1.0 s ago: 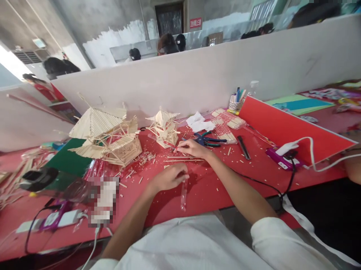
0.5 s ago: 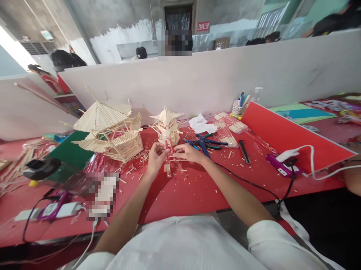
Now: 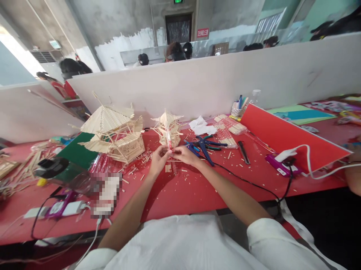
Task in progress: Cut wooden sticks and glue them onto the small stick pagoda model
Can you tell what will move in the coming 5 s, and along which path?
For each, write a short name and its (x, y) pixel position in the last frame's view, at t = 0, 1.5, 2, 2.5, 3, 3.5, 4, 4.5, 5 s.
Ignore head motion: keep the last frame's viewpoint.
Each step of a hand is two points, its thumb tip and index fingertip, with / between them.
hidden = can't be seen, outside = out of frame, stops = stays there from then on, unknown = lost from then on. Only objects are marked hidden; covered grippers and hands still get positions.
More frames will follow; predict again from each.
clear plastic wrapper: (169, 141) hidden hidden hidden (139, 194) (108, 168) hidden hidden hidden
left hand: (171, 151)/(170, 149) (140, 153)/(140, 150) (143, 155)/(144, 154) (145, 151)/(144, 150) (131, 170)/(124, 173) (107, 166)/(103, 158) (110, 152)/(108, 149) (110, 154)/(106, 154) (149, 165)/(152, 161)

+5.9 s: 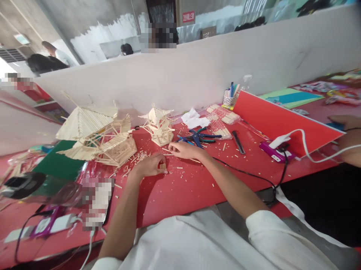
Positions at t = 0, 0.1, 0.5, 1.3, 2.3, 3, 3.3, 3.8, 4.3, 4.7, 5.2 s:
long wooden stick: (187, 157) (187, 159) (180, 155) (166, 140) (176, 142) (177, 143) (175, 140) (171, 140) stops
left hand: (167, 172)/(164, 164) (167, 171)/(165, 165) (166, 168)/(163, 164) (164, 168)/(165, 164) (162, 166)/(165, 161) (164, 165)/(166, 162) (164, 165)/(167, 162) (161, 162)/(167, 156) (161, 154)/(165, 151) (165, 152)/(166, 151) (167, 151)/(166, 152)
right hand: (172, 152)/(169, 152) (171, 153)/(168, 154) (169, 155)/(168, 153) (164, 145)/(165, 150) (184, 144)/(180, 139) (187, 146)/(183, 140) (180, 142)/(178, 139) (168, 144)/(165, 148) (165, 145)/(163, 148) (164, 148)/(164, 146) (164, 149)/(164, 148)

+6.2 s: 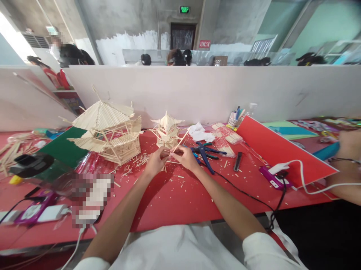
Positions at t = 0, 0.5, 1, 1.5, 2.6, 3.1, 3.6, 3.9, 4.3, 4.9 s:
long wooden stick: (178, 145) (179, 143) (179, 143) (177, 143) (173, 142) (173, 140) stops
blue-handled cutting pliers: (201, 153) (201, 153) (201, 153) (201, 153) (201, 153) (201, 153) (201, 153) (194, 153) (186, 154) (181, 157)
right hand: (171, 154)/(170, 153) (171, 154)/(171, 152) (172, 154)/(173, 151) (170, 157)/(171, 154) (172, 153)/(173, 151) (185, 146)/(184, 145) (201, 161)/(203, 149) (206, 154)/(207, 147) (192, 159)/(186, 152) (186, 161)/(179, 157)

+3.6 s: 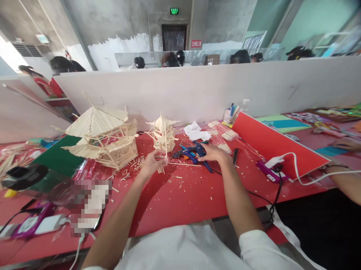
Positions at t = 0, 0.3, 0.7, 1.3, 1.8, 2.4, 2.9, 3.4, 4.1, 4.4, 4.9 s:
blue-handled cutting pliers: (192, 153) (190, 153) (181, 155) (175, 158) (174, 159) (174, 159) stops
left hand: (170, 162)/(165, 155) (169, 161)/(164, 155) (168, 160)/(163, 154) (169, 163)/(164, 154) (168, 164)/(163, 155) (168, 164)/(163, 155) (168, 164)/(162, 156) (167, 164)/(161, 155) (164, 164)/(159, 155) (161, 162)/(159, 156) (157, 167)/(156, 167)
right hand: (198, 160)/(199, 148) (203, 153)/(203, 146) (189, 159)/(183, 153) (182, 162)/(176, 158) (181, 162)/(176, 160) (181, 164)/(175, 161) (181, 165)/(175, 161) (180, 163)/(174, 160) (175, 163)/(176, 165) (173, 162)/(177, 165) (173, 161)/(176, 162)

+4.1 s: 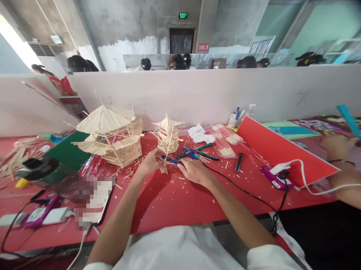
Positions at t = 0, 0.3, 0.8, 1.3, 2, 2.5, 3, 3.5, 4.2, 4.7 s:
long wooden stick: (169, 143) (169, 143) (170, 143) (170, 143) (171, 143) (171, 143) (170, 143) (159, 141) (163, 148) (165, 149)
blue-handled cutting pliers: (175, 161) (176, 161) (177, 160) (177, 160) (175, 162) (174, 162) (174, 162) (177, 161) (192, 154) (195, 155)
left hand: (168, 164)/(163, 155) (165, 162)/(163, 155) (160, 166)/(159, 167) (159, 160)/(166, 150) (168, 167)/(172, 158) (167, 166)/(172, 159) (166, 165)/(172, 159) (167, 164)/(171, 160) (158, 166)/(163, 167) (163, 164)/(168, 166)
right hand: (179, 164)/(180, 166) (176, 163)/(180, 166) (177, 162)/(179, 163) (177, 163)/(181, 165) (176, 164)/(180, 165) (176, 163)/(180, 166) (175, 163)/(181, 166) (178, 163)/(185, 164) (194, 159)/(198, 151) (191, 153)/(193, 148)

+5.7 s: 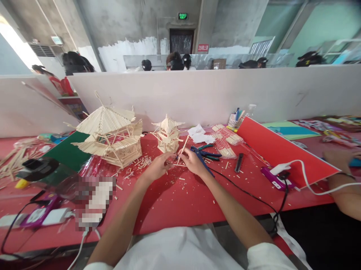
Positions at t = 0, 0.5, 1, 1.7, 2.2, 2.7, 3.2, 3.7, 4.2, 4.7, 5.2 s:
left hand: (173, 165)/(177, 156) (175, 163)/(175, 154) (174, 164)/(178, 155) (176, 160)/(177, 159) (176, 161)/(176, 162) (178, 162)/(177, 162) (179, 164)/(175, 164) (177, 161)/(175, 161) (178, 164)/(174, 163) stops
right hand: (179, 154)/(178, 156) (175, 159)/(175, 157) (173, 161)/(175, 158) (178, 155)/(179, 154) (176, 159)/(175, 159) stops

